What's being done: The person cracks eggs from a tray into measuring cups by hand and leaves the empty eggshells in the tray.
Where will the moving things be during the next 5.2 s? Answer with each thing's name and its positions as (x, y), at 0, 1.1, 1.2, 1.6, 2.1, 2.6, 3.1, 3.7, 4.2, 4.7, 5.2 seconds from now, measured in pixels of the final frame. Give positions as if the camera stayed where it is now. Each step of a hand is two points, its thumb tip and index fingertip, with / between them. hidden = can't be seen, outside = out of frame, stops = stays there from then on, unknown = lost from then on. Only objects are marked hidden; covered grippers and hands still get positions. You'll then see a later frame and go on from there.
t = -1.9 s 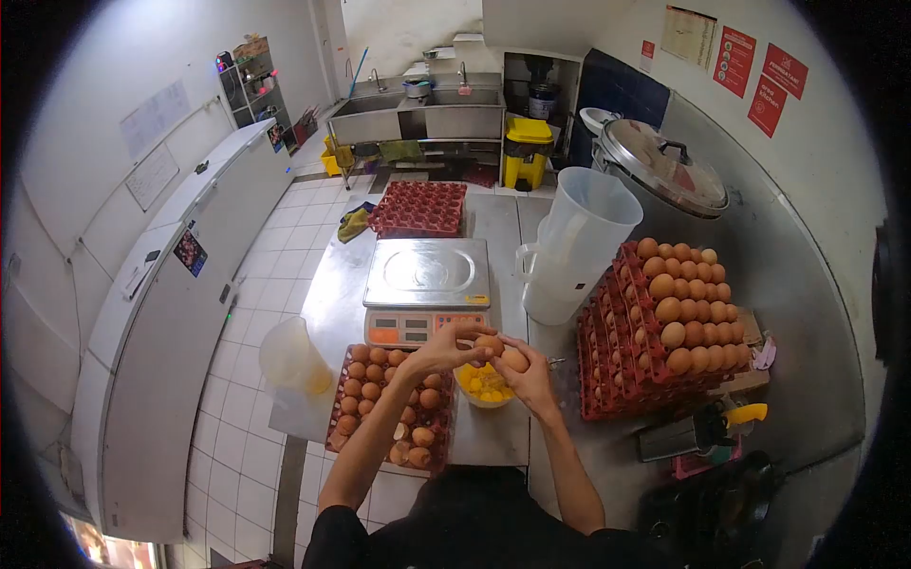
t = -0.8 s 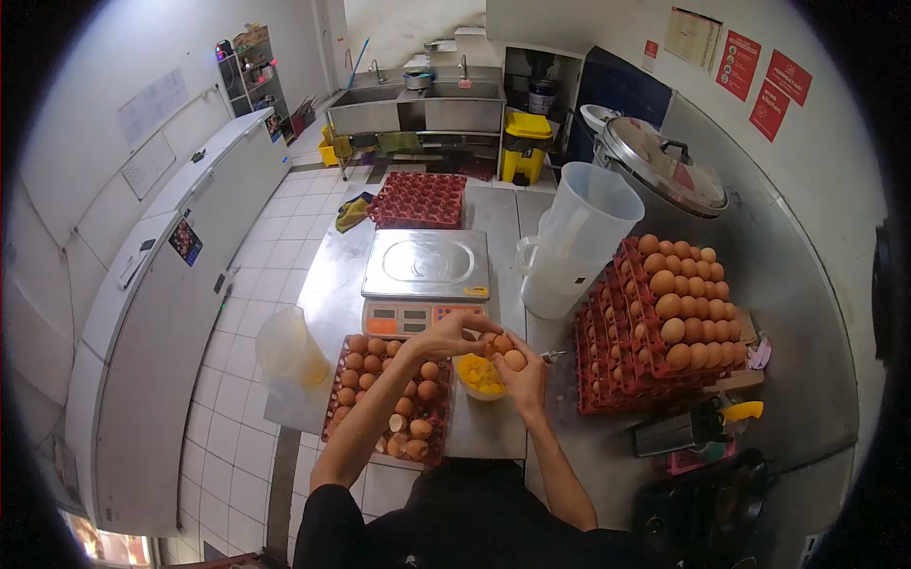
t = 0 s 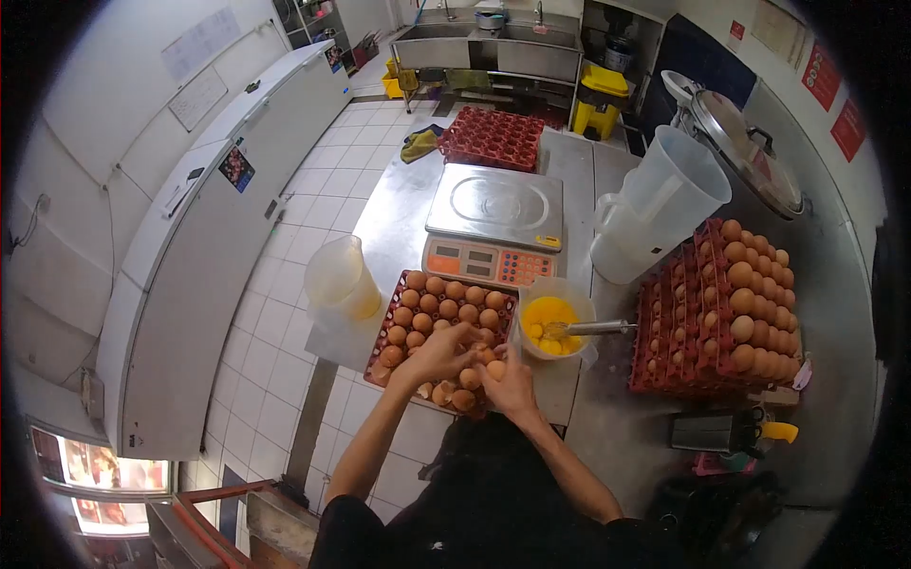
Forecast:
brown egg: (495, 370) (524, 341) (535, 322) (565, 313) (584, 315) (578, 318) (581, 316) (494, 350) (495, 371) (518, 338) (558, 321)
brown egg: hidden (463, 308) (470, 298) (546, 297) (559, 296) (556, 308) (562, 304) (468, 338) hidden hidden hidden
brown egg: hidden hidden hidden hidden (434, 347) (434, 347) (434, 347) (433, 342) (432, 338) (446, 305) (532, 300)
left hand: (481, 355)/(482, 334) (474, 322)/(457, 292) (488, 309)/(457, 285) (549, 304)/(528, 273) (559, 304)/(559, 276) (555, 318)/(556, 301) (550, 313)/(557, 297) (470, 346)/(463, 321) (441, 351)/(436, 337) (460, 319)/(432, 297) (540, 307)/(526, 286)
right hand: (478, 364)/(498, 351) (539, 326)/(517, 322) (552, 310)/(532, 302) (578, 300)/(562, 293) (566, 312)/(574, 284) (557, 320)/(567, 303) (567, 315)/(575, 294) (477, 350)/(487, 331) (477, 376)/(488, 367) (533, 323)/(512, 315) (572, 308)/(558, 294)

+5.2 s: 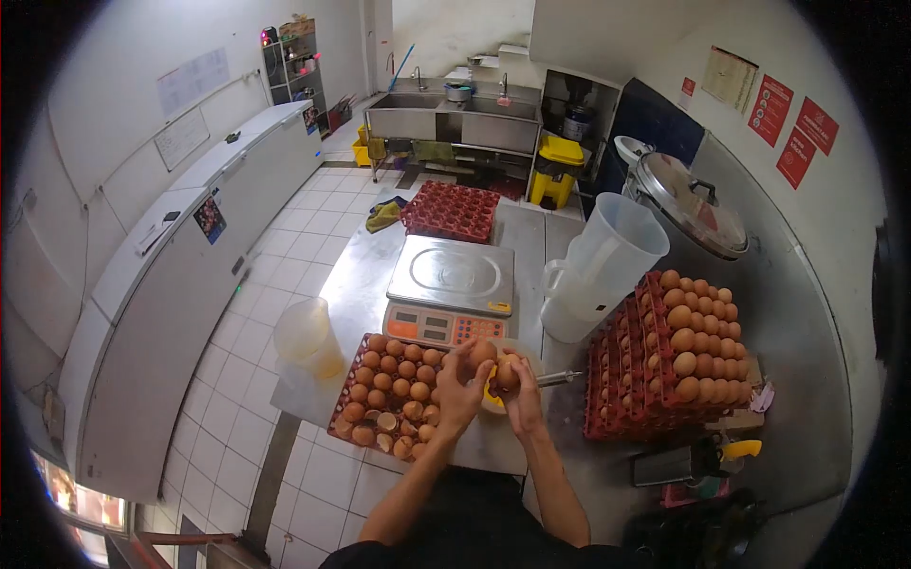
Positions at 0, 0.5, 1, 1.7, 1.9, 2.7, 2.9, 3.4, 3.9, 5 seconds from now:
brown egg: (507, 374) (534, 371) (537, 370) (476, 403) (453, 416) (468, 419) (470, 403) (500, 376) (529, 367) (450, 427)
brown egg: (483, 356) (510, 356) (517, 357) (447, 395) (417, 403) hidden hidden hidden hidden hidden
brown egg: (376, 398) (376, 398) (376, 398) (376, 398) (376, 398) (377, 391) (382, 362) (478, 362) (504, 357) (402, 425)
left hand: (489, 361)/(477, 343) (509, 362)/(508, 344) (509, 362)/(516, 345) (453, 411)/(448, 380) (422, 417)/(414, 386) (387, 401)/(376, 380) (387, 373)/(375, 356) (485, 376)/(474, 353) (502, 361)/(503, 342) (409, 429)/(398, 404)
right hand: (520, 362)/(507, 350) (510, 371)/(518, 348) (518, 372)/(523, 347) (459, 404)/(462, 393) (434, 418)/(442, 402) (450, 417)/(453, 414) (477, 388)/(463, 385) (513, 360)/(499, 348) (506, 371)/(512, 349) (431, 435)/(437, 425)

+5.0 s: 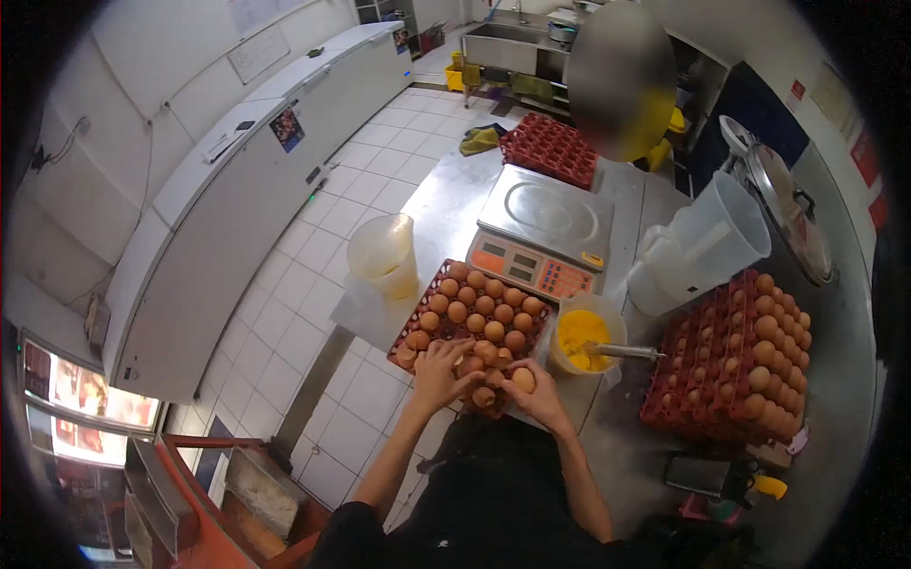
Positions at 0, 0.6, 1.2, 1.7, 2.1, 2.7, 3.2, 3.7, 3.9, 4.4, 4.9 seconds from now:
brown egg: (522, 380) (561, 361) (598, 331) (627, 339) (620, 341) (579, 354) (558, 367) (574, 356) (580, 341) (624, 339) (623, 346)
brown egg: (430, 321) (433, 306) (582, 311) (606, 321) (603, 326) (555, 339) hidden hidden hidden hidden hidden
brown egg: (438, 303) (438, 303) (438, 303) (438, 303) (438, 303) (438, 303) (437, 304) (443, 285) (478, 284) (596, 317) (601, 328)
left hand: (478, 372)/(473, 343) (442, 316)/(428, 299) (580, 324)/(563, 298) (602, 325)/(603, 309) (594, 336)/(602, 316) (558, 345)/(561, 323) (445, 308)/(440, 293) (450, 301)/(437, 276) (494, 300)/(468, 270) (603, 328)/(599, 299) (605, 338)/(612, 315)
right hand: (501, 384)/(509, 374) (548, 350)/(549, 352) (609, 318)/(600, 300) (607, 335)/(618, 312) (603, 337)/(613, 317) (568, 349)/(579, 334) (536, 365)/(544, 363) (584, 341)/(572, 335) (594, 327)/(581, 318) (615, 334)/(618, 319) (604, 340)/(618, 324)

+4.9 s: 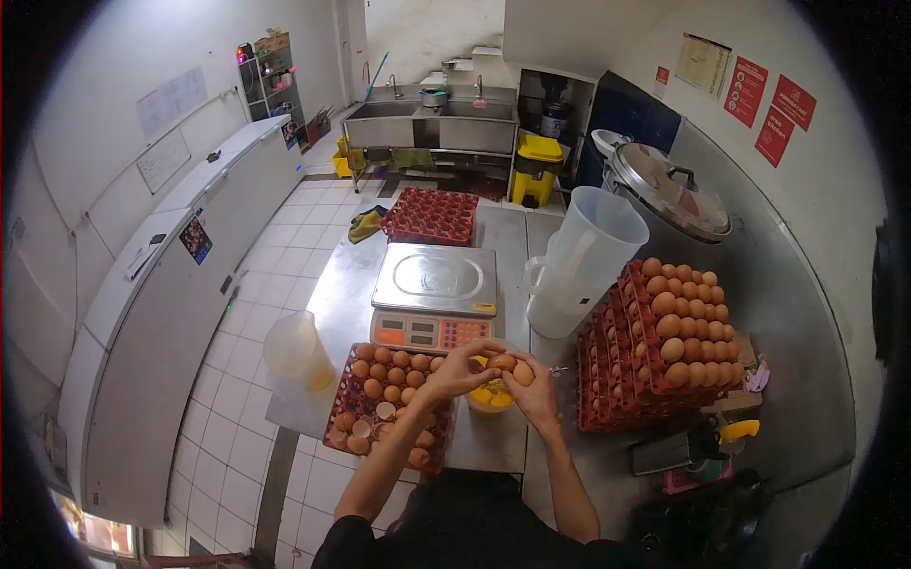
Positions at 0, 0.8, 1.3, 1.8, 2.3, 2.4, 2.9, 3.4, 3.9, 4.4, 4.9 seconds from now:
brown egg: (522, 373) (506, 379) (470, 401) (487, 395) (482, 370) (494, 368) (524, 369) (524, 370) (522, 371) (495, 388) (492, 403)
brown egg: (503, 364) (485, 367) (360, 404) hidden hidden hidden hidden hidden hidden hidden hidden
brown egg: (373, 388) (373, 388) (370, 386) (366, 383) (456, 358) (456, 352) (499, 358) (504, 358) (502, 355) (461, 381) (339, 407)
left hand: (501, 371)/(503, 350) (483, 377)/(484, 352) (369, 404)/(354, 383) (375, 389)/(364, 374) (467, 367)/(446, 347) (475, 362)/(455, 343) (501, 368)/(499, 340) (500, 369)/(505, 345) (491, 366)/(501, 342) (467, 396)/(464, 367) (353, 394)/(340, 379)
right hand: (502, 374)/(512, 355) (487, 375)/(498, 362) (450, 400)/(452, 389) (473, 386)/(476, 388) (493, 353)/(478, 347) (507, 352)/(491, 346) (502, 370)/(509, 345) (505, 370)/(510, 346) (511, 370)/(512, 344) (474, 395)/(478, 374) (473, 405)/(476, 393)

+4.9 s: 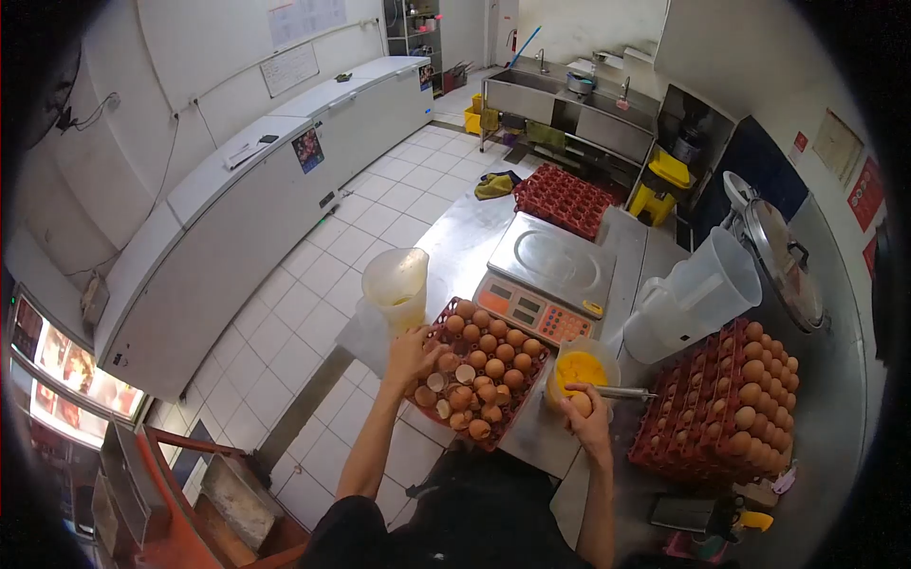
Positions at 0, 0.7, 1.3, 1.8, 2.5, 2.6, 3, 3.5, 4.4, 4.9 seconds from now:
brown egg: (579, 404) (587, 399) (598, 378) (608, 383) (605, 367) (604, 367) (605, 365) (571, 355) hidden hidden
brown egg: (454, 323) (458, 311) (582, 365) (597, 364) (582, 361) (581, 362) (582, 357) (546, 352) (430, 328) (476, 325)
brown egg: (477, 358) (477, 358) (477, 358) (477, 358) (477, 358) (477, 358) (477, 358) (477, 358) (462, 348) (521, 340)
left hand: (443, 348)/(435, 328) (461, 314)/(451, 294) (581, 380)/(572, 349) (594, 380)/(593, 349) (597, 374)/(607, 351) (596, 375)/(607, 351) (593, 370)/(605, 348) (561, 362)/(566, 336) (444, 330)/(436, 323) (489, 336)/(472, 308)
right hand: (562, 400)/(567, 389) (585, 381)/(581, 382) (614, 367)/(601, 359) (622, 374)/(613, 364) (599, 372)/(606, 354) (596, 376)/(607, 354) (598, 378)/(610, 349) (563, 368)/(572, 333) (477, 364)/(464, 352) (532, 335)/(514, 328)

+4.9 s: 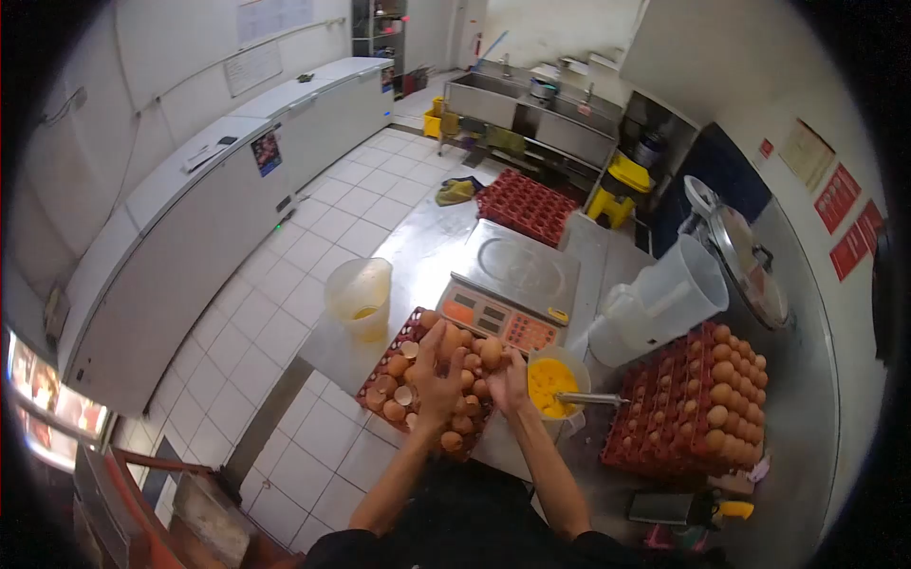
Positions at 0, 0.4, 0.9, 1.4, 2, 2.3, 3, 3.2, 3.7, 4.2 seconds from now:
brown egg: (447, 340) (536, 359) (547, 365) (553, 362) (463, 357) (408, 363) (456, 356) (479, 370) (546, 360) (558, 367)
brown egg: (491, 351) (545, 369) (572, 371) (575, 368) (490, 356) hidden hidden hidden hidden hidden
brown egg: (470, 380) (470, 380) (470, 380) (468, 379) (467, 379) (466, 379) (481, 366) (504, 383) (562, 381) (578, 382)
left hand: (461, 351)/(442, 323) (546, 371)/(543, 344) (562, 375)/(569, 354) (565, 372)/(572, 355) (481, 362)/(476, 341) (424, 365)/(418, 347) (464, 360)/(458, 341) (491, 373)/(481, 351) (559, 370)/(554, 342) (567, 371)/(566, 346)
right hand: (502, 346)/(484, 340) (556, 368)/(542, 362) (573, 368)/(563, 362) (572, 386)/(573, 356) (490, 374)/(499, 346) (456, 391)/(453, 372) (485, 358)/(477, 347) (516, 371)/(497, 365) (578, 372)/(563, 363) (589, 372)/(579, 364)

